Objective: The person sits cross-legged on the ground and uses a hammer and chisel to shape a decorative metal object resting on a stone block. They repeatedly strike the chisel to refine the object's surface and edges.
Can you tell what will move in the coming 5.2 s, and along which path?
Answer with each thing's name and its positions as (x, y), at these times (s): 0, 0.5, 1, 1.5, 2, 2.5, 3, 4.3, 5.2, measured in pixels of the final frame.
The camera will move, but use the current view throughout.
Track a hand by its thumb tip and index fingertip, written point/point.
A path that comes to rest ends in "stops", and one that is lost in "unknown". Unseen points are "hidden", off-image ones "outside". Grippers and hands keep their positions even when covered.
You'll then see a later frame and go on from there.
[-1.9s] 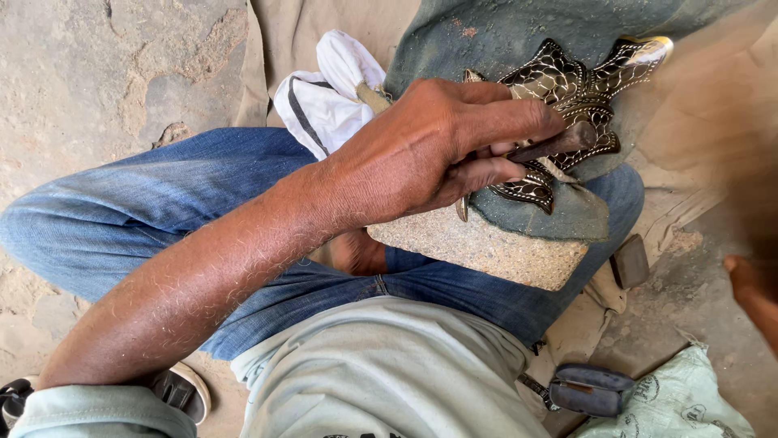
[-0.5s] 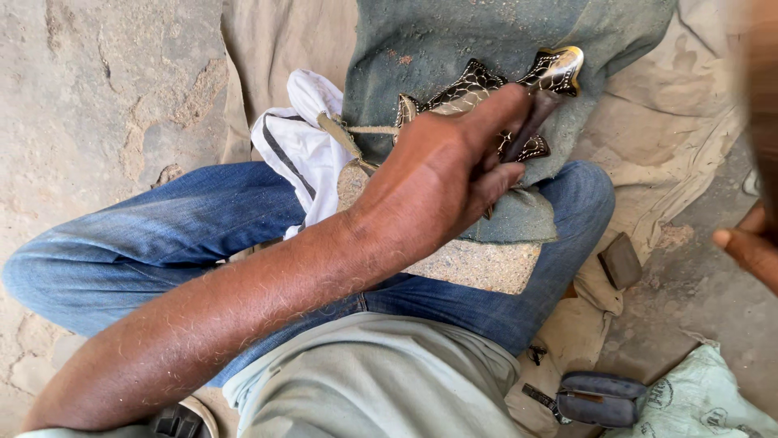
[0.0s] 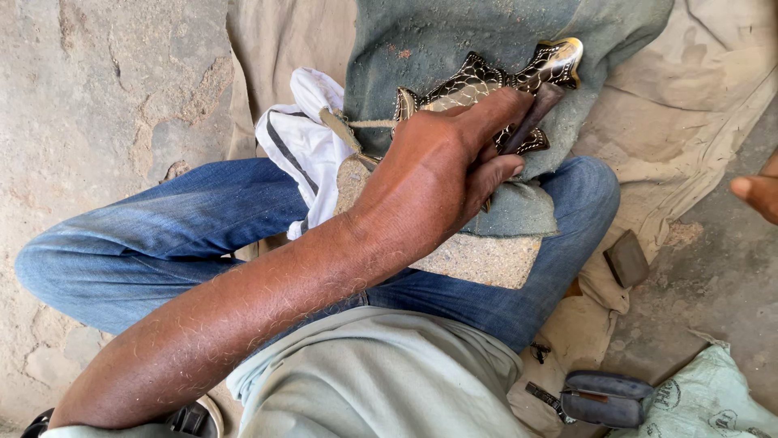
dark metal chisel: (523, 129) (521, 130) (525, 139) (527, 140) (530, 143) (531, 149) (534, 160) (535, 191) (507, 138)
wooden stick mallet: (742, 105) (712, 114) (684, 122) (757, 77) (750, 67) (748, 93) hidden (775, 265) outside
left hand: (518, 168)/(524, 111) (515, 169)/(522, 115) (515, 172)/(523, 123) (510, 175)/(523, 128) (515, 179)/(530, 120) (515, 186)/(533, 122) (516, 193)/(536, 132) (520, 217)/(573, 159) (499, 186)/(503, 124)
right hand: (672, 162)/(691, 165) (666, 161)/(677, 164) (664, 166)/(681, 160) (664, 171)/(683, 141) (668, 192)/(686, 143) (680, 214)/(698, 153) (707, 256)/(740, 229) outside/(756, 321) (768, 322)/outside

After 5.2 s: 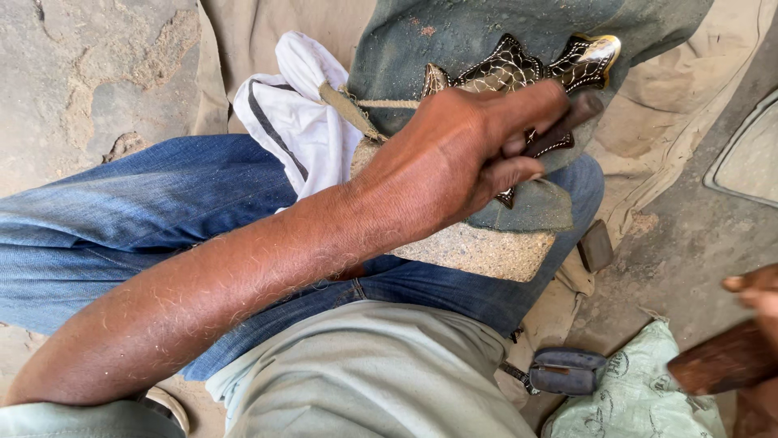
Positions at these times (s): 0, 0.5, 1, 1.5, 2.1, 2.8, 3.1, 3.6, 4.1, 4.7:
dark metal chisel: (553, 133) (552, 138) (545, 139) (559, 165) (558, 179) (564, 186) (567, 188) (565, 192) (564, 190) (540, 151)
wooden stick mallet: (735, 355) (730, 230) (726, 121) (716, 292) (737, 331) (681, 265) (723, 322) (701, 290) (701, 288) (737, 148)
left hand: (537, 180)/(552, 118) (535, 175)/(557, 115) (549, 167)/(558, 114) (535, 192)/(584, 143) (551, 202)/(613, 158) (539, 209)/(616, 159) (540, 214)/(625, 164) (535, 215)/(621, 169) (545, 219)/(631, 175) (527, 186)/(565, 113)
right hand: (727, 303)/(740, 289) (698, 218)/(712, 215) (717, 225)/(735, 204) (656, 296)/(707, 257) (683, 288)/(703, 287) (631, 324)/(660, 316) (622, 312)/(657, 301) (623, 328)/(667, 309) (629, 335)/(655, 320) (720, 244)/(741, 233)

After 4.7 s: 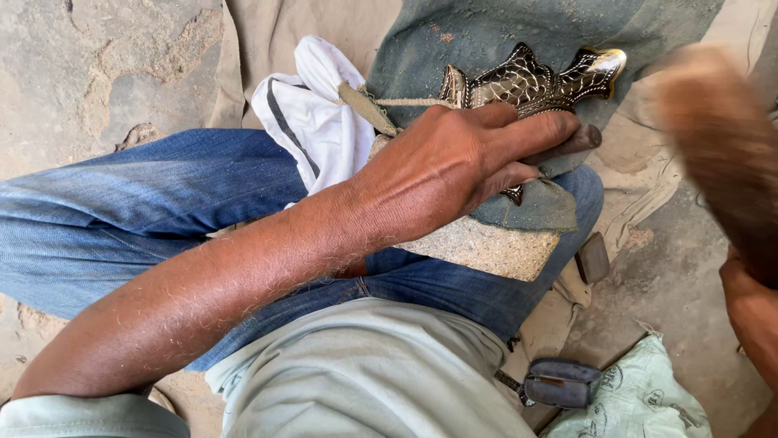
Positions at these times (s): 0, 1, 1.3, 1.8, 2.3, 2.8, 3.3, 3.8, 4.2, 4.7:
dark metal chisel: (551, 150) (548, 162) (545, 170) (569, 167) (569, 176) (433, 319) (577, 167) (580, 168) (577, 184) (580, 186)
wooden stick mallet: (729, 164) (760, 278) (726, 216) (693, 300) (705, 290) (570, 245) (620, 259) (669, 316) (696, 277) (699, 288)
left hand: (538, 183)/(576, 115) (541, 193)/(580, 138) (540, 199)/(587, 149) (552, 197)/(614, 139) (557, 200)/(617, 151) (422, 352)/(443, 326) (554, 191)/(603, 145) (555, 200)/(611, 150) (555, 206)/(622, 157) (556, 213)/(630, 167)
right hand: (714, 255)/(733, 245) (703, 266)/(716, 264) (718, 276)/(734, 282) (642, 267)/(716, 269) (652, 281)/(672, 273) (522, 271)/(541, 249) (576, 284)/(598, 260) (607, 315)/(637, 293) (617, 315)/(643, 304) (616, 324)/(638, 314)

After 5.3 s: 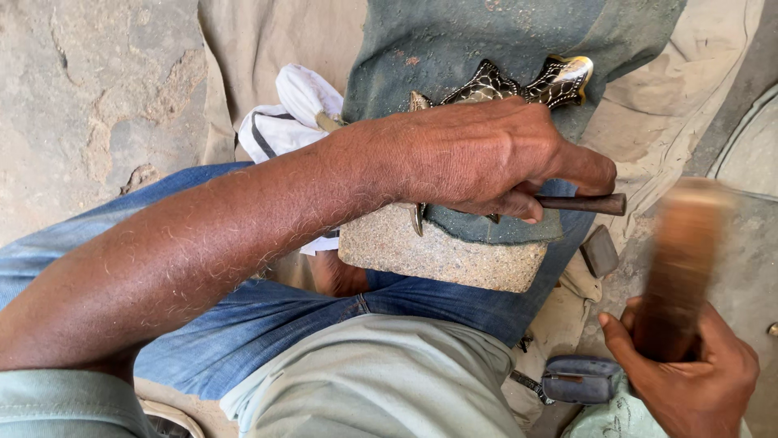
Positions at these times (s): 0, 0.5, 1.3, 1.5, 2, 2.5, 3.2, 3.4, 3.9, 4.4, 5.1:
dark metal chisel: (562, 203) (568, 209) (572, 216) (573, 216) (587, 204) (575, 209) (572, 192) (576, 192) (573, 193) (573, 199) (574, 207)
wooden stick mallet: (677, 274) (696, 335) (700, 327) (699, 315) (690, 371) (669, 334) (666, 286) (676, 298) (673, 263) (667, 270) (695, 330)
left hand: (537, 226)/(616, 184) (534, 232)/(614, 196) (538, 236)/(614, 210) (540, 240)/(620, 209) (553, 234)/(639, 201) (546, 229)/(620, 201) (550, 219)/(636, 171) (549, 214)/(631, 169) (546, 214)/(627, 174) (542, 221)/(621, 186) (540, 227)/(618, 200)
right hand: (614, 321)/(639, 313) (600, 322)/(623, 315) (601, 327)/(619, 333) (601, 331)/(620, 332) (604, 338)/(629, 333) (589, 325)/(608, 313) (597, 302)/(627, 287) (584, 299)/(616, 287) (589, 301)/(614, 283) (581, 301)/(613, 284) (590, 302)/(623, 298)

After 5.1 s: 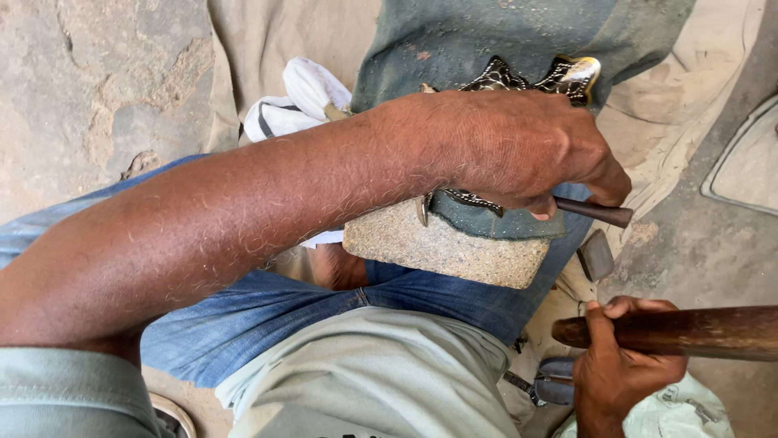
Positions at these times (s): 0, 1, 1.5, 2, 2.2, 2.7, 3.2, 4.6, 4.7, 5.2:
dark metal chisel: (575, 207) (554, 170) (504, 140) (464, 151) (468, 143) (474, 143) (474, 143) (468, 147) (453, 143) (495, 154)
wooden stick mallet: (687, 332) (695, 219) (671, 289) (714, 130) (679, 115) (675, 93) (662, 115) (663, 106) (666, 101) (742, 131)
left hand: (541, 226)/(618, 201) (547, 198)/(589, 141) (498, 172)/(509, 123) (480, 180)/(454, 150) (483, 176)/(462, 139) (485, 175)/(466, 140) (485, 173)/(475, 131) (478, 171)/(476, 131) (475, 167)/(467, 115) (484, 189)/(507, 130)
right hand: (585, 303)/(618, 299) (702, 281)/(725, 255) (620, 280)/(660, 255) (730, 259)/(768, 224) (763, 199)/outside (750, 149)/(764, 150) (725, 130)/(737, 154) (724, 135)/(748, 133) (724, 129)/(748, 126) (686, 239)/(713, 229)

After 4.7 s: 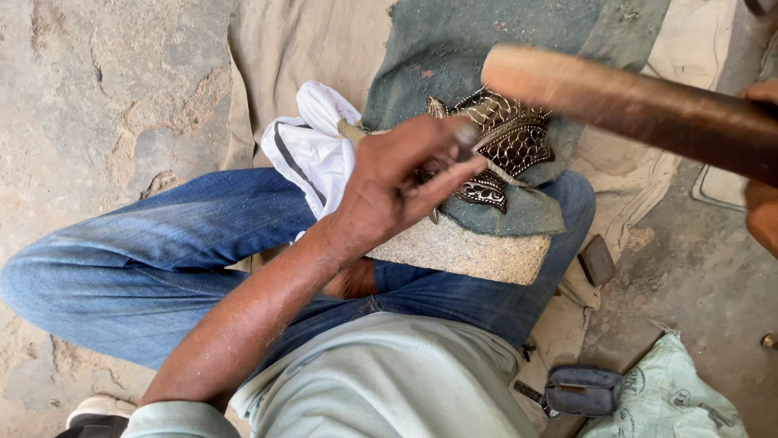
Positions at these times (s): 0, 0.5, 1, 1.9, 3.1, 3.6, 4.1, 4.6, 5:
dark metal chisel: (461, 147) (499, 156) (479, 163) (476, 160) (547, 201) (548, 205) (548, 209) stops
wooden stick mallet: (650, 112) (722, 136) (760, 173) (614, 181) (648, 281) (640, 308) (670, 355) (604, 302) (659, 321)
left hand: (481, 168)/(473, 121) (490, 188)/(508, 134) (482, 194)/(500, 148) (484, 189)/(484, 156) (519, 223)/(582, 195) (517, 228)/(585, 203) (516, 228)/(592, 210) stops
right hand: (705, 135)/(726, 131) (681, 238)/(706, 228) (707, 212)/(711, 194) (665, 236)/(672, 196) (576, 331)/(607, 314) (571, 324)/(599, 317) (562, 333)/(583, 329) (553, 329)/(583, 317) (552, 328)/(580, 318)

